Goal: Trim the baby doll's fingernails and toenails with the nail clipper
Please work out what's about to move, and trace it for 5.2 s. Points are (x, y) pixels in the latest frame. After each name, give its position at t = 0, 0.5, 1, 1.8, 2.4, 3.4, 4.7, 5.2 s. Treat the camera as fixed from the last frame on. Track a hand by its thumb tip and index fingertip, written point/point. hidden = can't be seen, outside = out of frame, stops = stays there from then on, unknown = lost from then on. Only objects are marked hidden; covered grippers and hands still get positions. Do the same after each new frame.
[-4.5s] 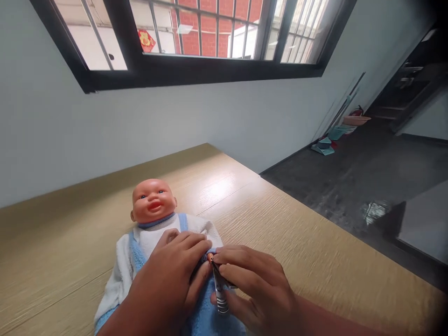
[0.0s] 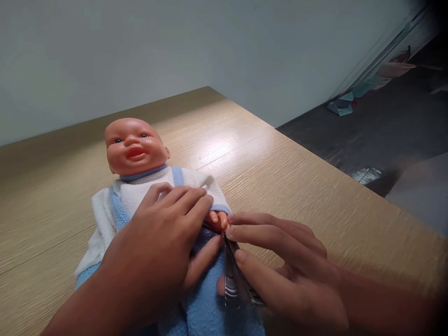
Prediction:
silver metal nail clipper: hidden (235, 280) (239, 267) (229, 279) (233, 276) (240, 259) (259, 231) hidden
left hand: (218, 231)/(216, 216) (219, 229)/(212, 222) (219, 219)/(212, 216) (216, 220)/(209, 221) (217, 220)/(215, 211) (218, 215)/(214, 210) (221, 226)/(214, 210) outside

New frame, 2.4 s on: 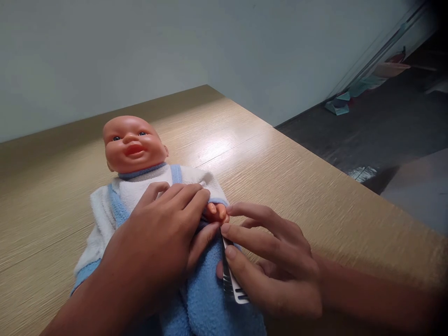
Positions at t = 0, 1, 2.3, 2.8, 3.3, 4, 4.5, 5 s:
silver metal nail clipper: (232, 270) (239, 254) (258, 225) hidden hidden hidden hidden hidden
left hand: (216, 216)/(214, 208) (217, 211)/(213, 207) (220, 222)/(213, 207) outside outside unknown
right hand: (233, 238)/(226, 259) (238, 248)/(243, 256) (239, 238)/(253, 221) unknown

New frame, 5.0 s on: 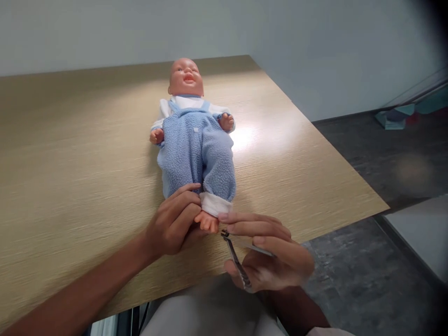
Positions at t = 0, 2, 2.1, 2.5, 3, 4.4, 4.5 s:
silver metal nail clipper: (240, 254) (222, 263) (231, 269) (228, 259) (230, 254) (208, 266) (207, 266)
right hand: (229, 263)/(250, 247) (209, 265)/(228, 265) (219, 272)/(240, 271) (216, 277)/(233, 260) (217, 271)/(229, 250) (207, 254)/(195, 253) (206, 253)/(192, 249)

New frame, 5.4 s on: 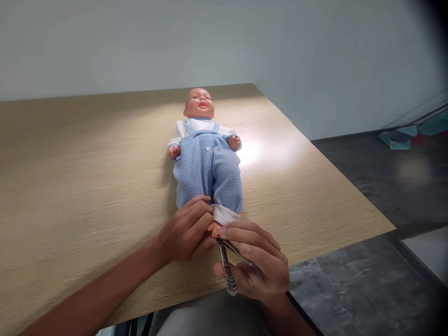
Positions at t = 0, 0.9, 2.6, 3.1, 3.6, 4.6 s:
silver metal nail clipper: (229, 261) (207, 266) (218, 262) (214, 263) (204, 260) (211, 254)
right hand: (219, 268)/(235, 247) (206, 254)/(198, 252) (212, 259)/(200, 283) (209, 258)/(196, 288) (196, 264)/(184, 275) (204, 254)/(209, 236)

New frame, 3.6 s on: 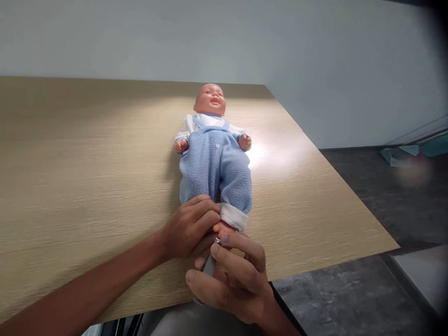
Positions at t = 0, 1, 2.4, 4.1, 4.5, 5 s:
silver metal nail clipper: (209, 265) (220, 262) (203, 232) (224, 190) (224, 201) (229, 243)
left hand: (220, 233)/(217, 233) (222, 234)/(219, 232) (218, 240)/(222, 229) (208, 213)/(212, 211) (215, 225)/(212, 208) (218, 235)/(214, 212)
right hand: (200, 268)/(188, 280) (211, 260)/(221, 242) (208, 225)/(201, 211) (218, 198)/(222, 177) (222, 209)/(231, 184) (226, 252)/(238, 244)

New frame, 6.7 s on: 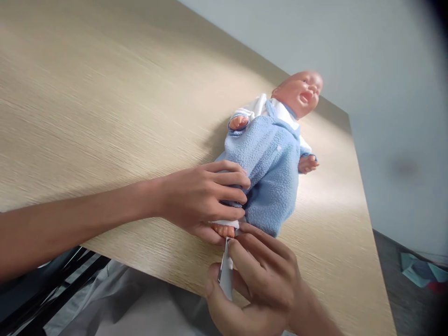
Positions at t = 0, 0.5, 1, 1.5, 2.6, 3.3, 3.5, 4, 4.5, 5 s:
silver metal nail clipper: (225, 268) (227, 268) (219, 264) (218, 265) (216, 262) (210, 259) (210, 259) (209, 257) (210, 256) (206, 258)
right hand: (227, 261)/(216, 253) (220, 267)/(220, 258) (219, 263)/(215, 269) (209, 268)/(204, 275) (210, 267)/(198, 275) (203, 270)/(190, 268) (203, 271)/(190, 267) (212, 263)/(195, 270) (210, 265)/(195, 271) (207, 271)/(190, 270)

